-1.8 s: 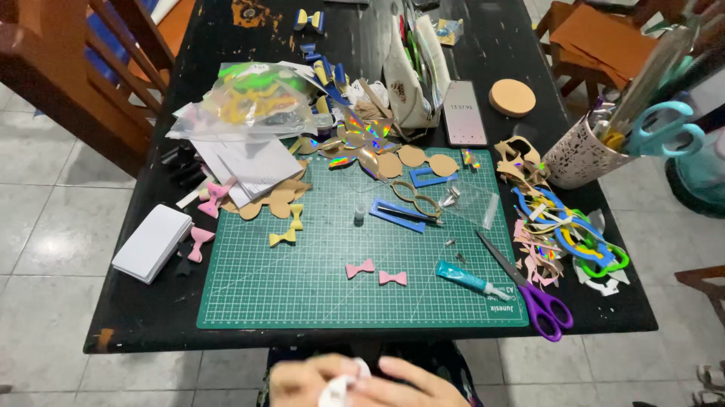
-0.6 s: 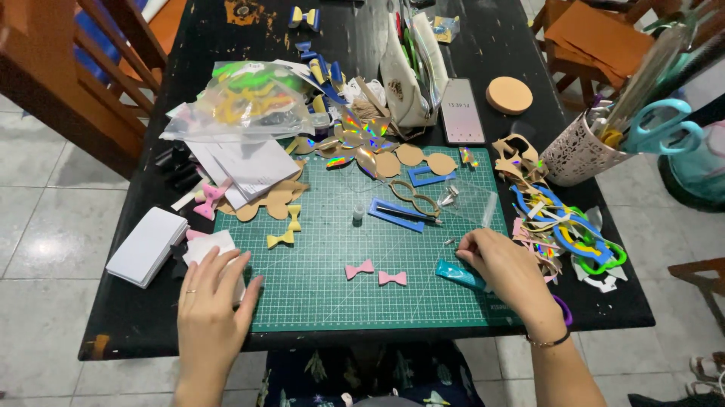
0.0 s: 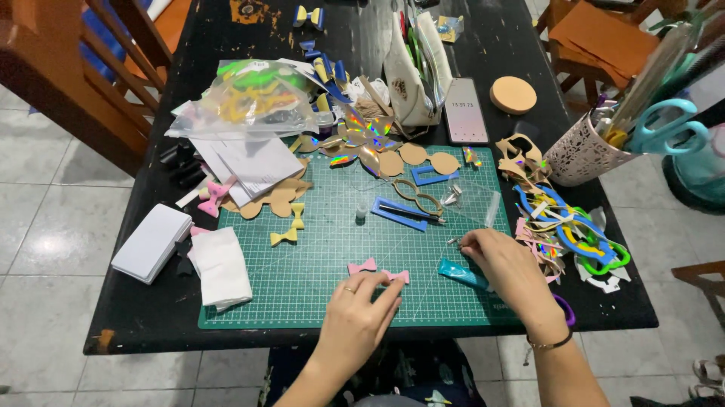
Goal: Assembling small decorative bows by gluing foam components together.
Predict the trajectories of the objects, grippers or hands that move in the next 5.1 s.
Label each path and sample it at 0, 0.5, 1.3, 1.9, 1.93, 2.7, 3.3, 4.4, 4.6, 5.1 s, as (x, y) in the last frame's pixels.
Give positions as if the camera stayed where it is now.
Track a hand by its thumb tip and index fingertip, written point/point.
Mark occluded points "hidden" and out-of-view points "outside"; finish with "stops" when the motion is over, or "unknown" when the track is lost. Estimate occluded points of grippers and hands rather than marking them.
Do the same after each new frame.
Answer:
small metal hair clip: hidden (440, 285) (414, 312) (407, 312) (408, 311) (417, 317) (418, 321) (417, 323) (410, 319) (402, 308)
teal glue tube: (462, 275) (462, 275) (466, 275) (467, 260) (479, 260) (468, 326) (467, 338) (478, 340) (505, 333) (447, 272)
left hand: (398, 297)/(402, 277) (421, 310)/(417, 287) (406, 318)/(412, 308) (404, 316)/(407, 308) (405, 316)/(408, 307) (414, 322)/(412, 312) (415, 325)/(412, 314) (415, 326)/(411, 316) (410, 324)/(406, 313) (401, 311)/(400, 303)
right hand: (464, 250)/(470, 250) (444, 290)/(445, 280) (458, 288)/(462, 261) (461, 266)/(464, 253) (477, 267)/(479, 257) (511, 333)/(504, 323) (503, 351)/(502, 338) (517, 361)/(516, 345) (548, 348)/(546, 336) (445, 278)/(445, 262)

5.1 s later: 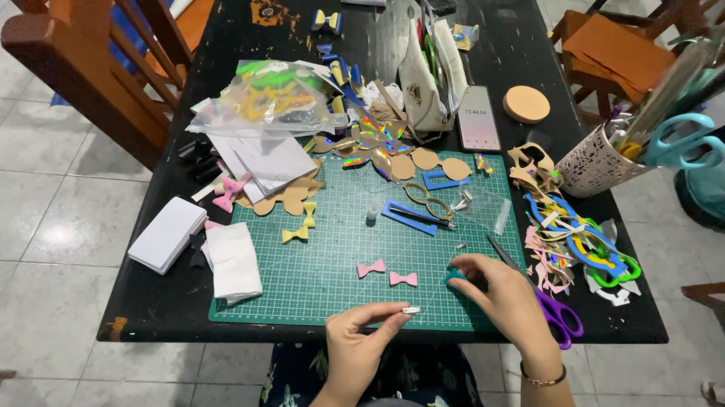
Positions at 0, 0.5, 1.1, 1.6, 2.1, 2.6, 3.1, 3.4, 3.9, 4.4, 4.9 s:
small metal hair clip: (411, 310) (423, 313) (433, 317) (441, 323) (473, 326) (467, 322) (464, 319) (451, 310) (450, 309) (450, 308) hidden
teal glue tube: (455, 277) (474, 289) stops
small pink foam bow: (403, 278) (403, 278) (403, 278) (403, 278) (402, 278) (429, 298) (441, 306) stops
left hand: (409, 314)/(408, 305) (419, 316)/(420, 309) (425, 320)/(427, 310) (429, 326)/(436, 313) (392, 288)/(386, 279) (421, 300)/(421, 289) (435, 305)/(433, 296) (438, 314)/(436, 302) (438, 314)/(433, 301) (438, 318)/(436, 299) (444, 317)/(444, 304)
right hand: (453, 283)/(453, 267) (425, 316)/(428, 312) (429, 321)/(433, 314) (436, 320)/(440, 318) (465, 321)/(470, 323) (462, 319)/(467, 317) (464, 318)/(471, 317) (461, 323)/(457, 312) stops

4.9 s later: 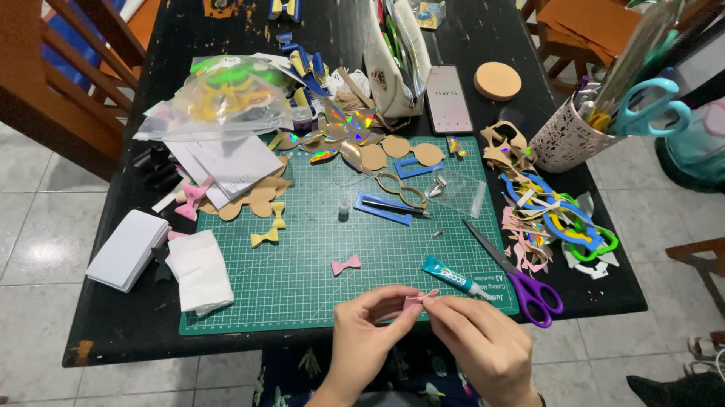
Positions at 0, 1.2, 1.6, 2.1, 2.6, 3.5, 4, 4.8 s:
small metal hair clip: hidden (422, 317) (423, 320) (422, 321) (425, 328) (424, 326) (425, 331) (425, 334)
small pink foam bow: (421, 298) (418, 313) (419, 316) (416, 315) (421, 325) (423, 325) (421, 328) (420, 331)
left hand: (421, 307)/(420, 294) (416, 317)/(418, 306) (420, 323)/(420, 312) (417, 322)/(419, 310) (417, 325)/(418, 323) (420, 331)/(419, 319) (418, 331)/(416, 331) (417, 333)/(414, 334)
right hand: (436, 311)/(429, 300) (428, 322)/(432, 307) (428, 324)/(432, 314) (424, 328)/(430, 318) (429, 334)/(439, 314) (431, 330)/(443, 314) (429, 334)/(437, 313) (424, 346)/(438, 317)

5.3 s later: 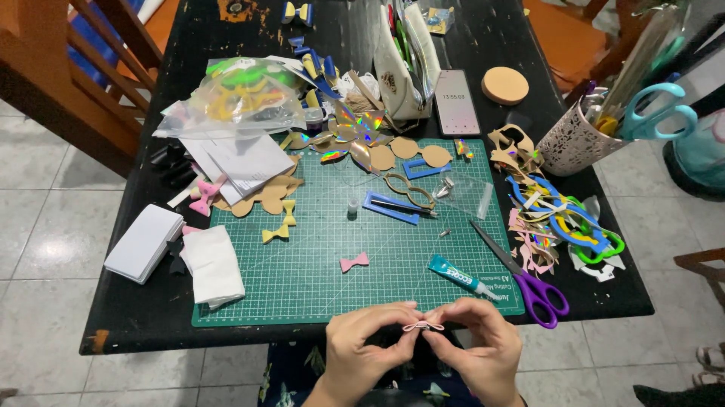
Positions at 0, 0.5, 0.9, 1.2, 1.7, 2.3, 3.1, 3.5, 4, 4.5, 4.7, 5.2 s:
right hand: (427, 334)/(448, 310) (427, 338)/(447, 315) (426, 339)/(446, 318) (428, 340)/(447, 319) (427, 340)/(448, 321) (424, 336)/(443, 319) (424, 336)/(442, 319) (424, 335)/(443, 319) (426, 335)/(468, 324) (426, 335)/(466, 330) stops

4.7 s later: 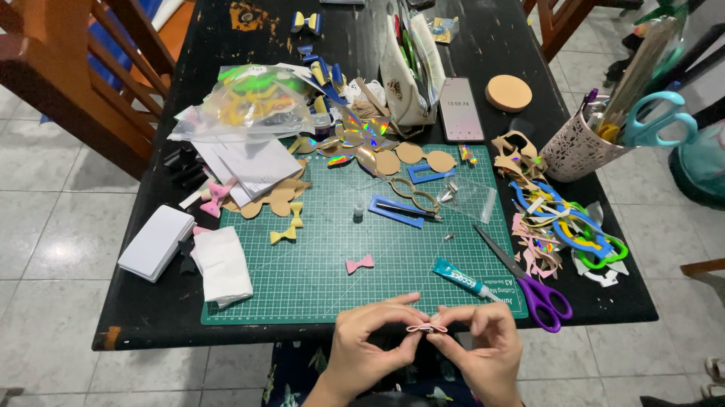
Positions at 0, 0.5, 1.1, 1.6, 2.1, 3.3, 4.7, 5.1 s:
left hand: (423, 327)/(422, 324) (421, 326)/(423, 321) (383, 298)/(401, 293) (432, 332)/(431, 314) (428, 334)/(430, 323) (425, 336)/(425, 332) (430, 341)/(427, 325) (428, 333)/(428, 328)
right hand: (434, 334)/(474, 332) (434, 333)/(475, 332) (436, 327)/(476, 326) (436, 327)/(475, 324) (432, 338)/(470, 332) (437, 341)/(466, 340) (440, 337)/(466, 330) (437, 332)/(434, 324)

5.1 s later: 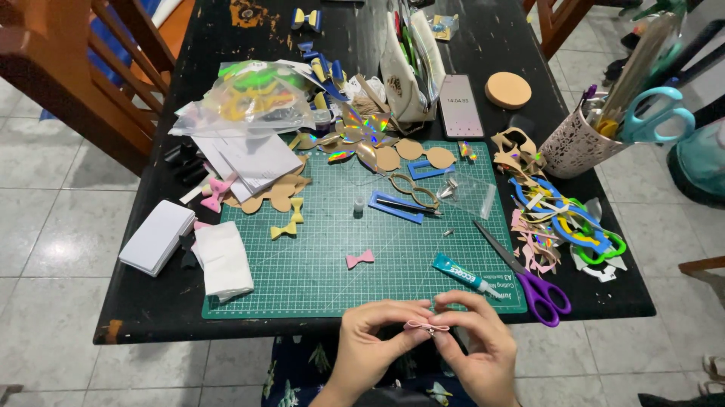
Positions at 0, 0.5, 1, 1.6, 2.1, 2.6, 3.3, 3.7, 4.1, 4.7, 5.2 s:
left hand: (428, 330)/(428, 325) (426, 330)/(421, 325) (427, 330)/(417, 329) (425, 331)/(416, 331) (424, 329)/(416, 329) (424, 330)/(414, 330) (423, 331)/(413, 331) (421, 328)/(412, 329) (423, 328)/(414, 330) (425, 324)/(415, 325) (426, 320)/(416, 319)

